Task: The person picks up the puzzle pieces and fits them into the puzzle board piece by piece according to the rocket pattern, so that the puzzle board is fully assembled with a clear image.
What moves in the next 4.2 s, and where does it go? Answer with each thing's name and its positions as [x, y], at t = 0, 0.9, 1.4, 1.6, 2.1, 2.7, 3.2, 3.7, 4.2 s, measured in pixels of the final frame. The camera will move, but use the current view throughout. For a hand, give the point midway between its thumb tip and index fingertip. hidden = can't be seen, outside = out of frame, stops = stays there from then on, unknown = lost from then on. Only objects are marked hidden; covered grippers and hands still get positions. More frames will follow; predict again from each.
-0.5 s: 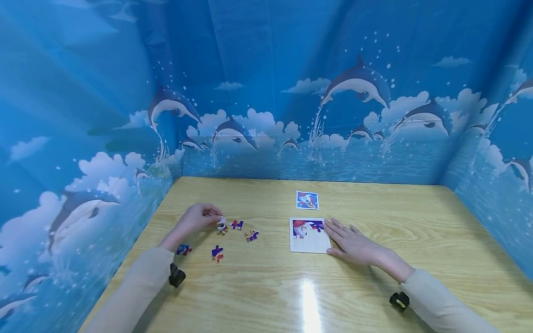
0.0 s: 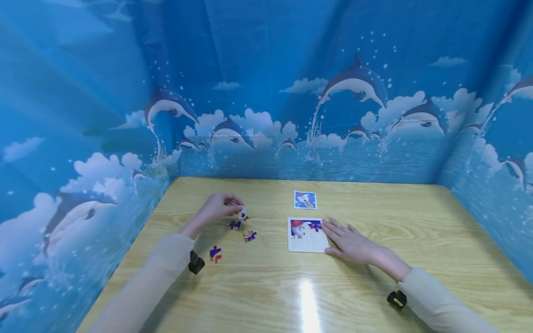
white puzzle piece with dog face: [242, 215] [296, 223] [305, 231] stops
left hand: [241, 207] [294, 214] [307, 223] [307, 226] [306, 229] [302, 217] [279, 197] [246, 205] [233, 220]

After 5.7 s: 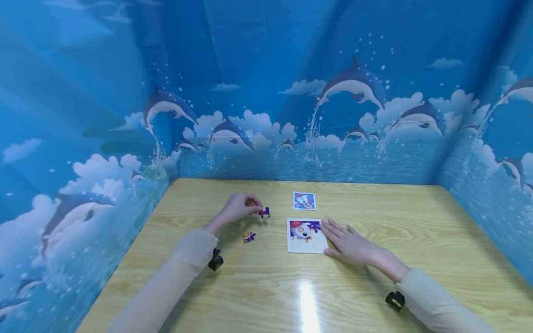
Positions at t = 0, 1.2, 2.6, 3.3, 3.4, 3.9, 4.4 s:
red and purple puzzle piece: [264, 213] [316, 232] stops
left hand: [261, 209] [313, 229] [316, 234] [312, 220] [309, 216] [272, 196] [236, 201]

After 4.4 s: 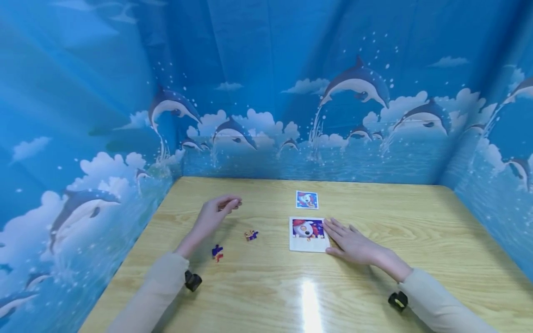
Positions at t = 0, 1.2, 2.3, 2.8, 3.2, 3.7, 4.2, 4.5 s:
blue puzzle piece with red tab: hidden [184, 249] [201, 230] [229, 221] [255, 220] [280, 223] [296, 237] [297, 242]
left hand: [239, 200] [185, 250] [203, 223] [230, 214] [255, 215] [281, 216] [296, 231] [298, 236]

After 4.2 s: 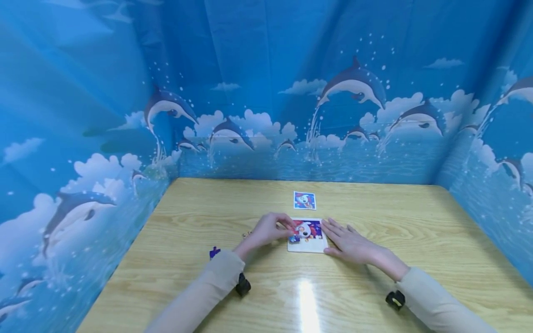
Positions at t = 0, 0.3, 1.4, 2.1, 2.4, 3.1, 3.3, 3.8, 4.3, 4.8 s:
purple and orange-red puzzle piece: [214, 253] [214, 253] [214, 253] [214, 253] [214, 253] [215, 254] [215, 254] [220, 252] [237, 237] [261, 226]
left hand: [294, 232] [296, 237] [295, 233] [261, 206] [241, 216] [217, 250] [216, 254] [217, 247] [233, 232] [256, 223]

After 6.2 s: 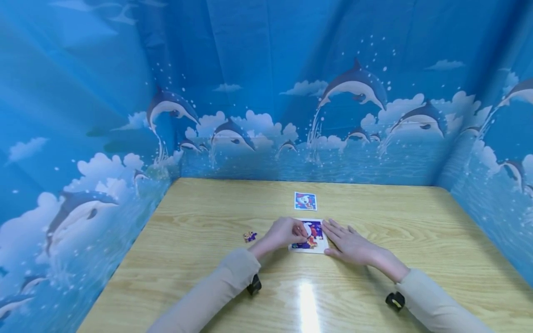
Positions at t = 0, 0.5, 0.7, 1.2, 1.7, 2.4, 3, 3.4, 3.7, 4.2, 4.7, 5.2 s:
yellow and purple puzzle piece: [250, 237] [250, 237] [250, 237] [250, 237] [250, 237] [250, 237] [258, 230] [274, 223] [291, 221] [315, 238] [318, 243] [318, 244]
left hand: [305, 241] [305, 241] [306, 240] [296, 214] [266, 217] [249, 238] [260, 226] [276, 221] [293, 218] [317, 229] [319, 238] [318, 241]

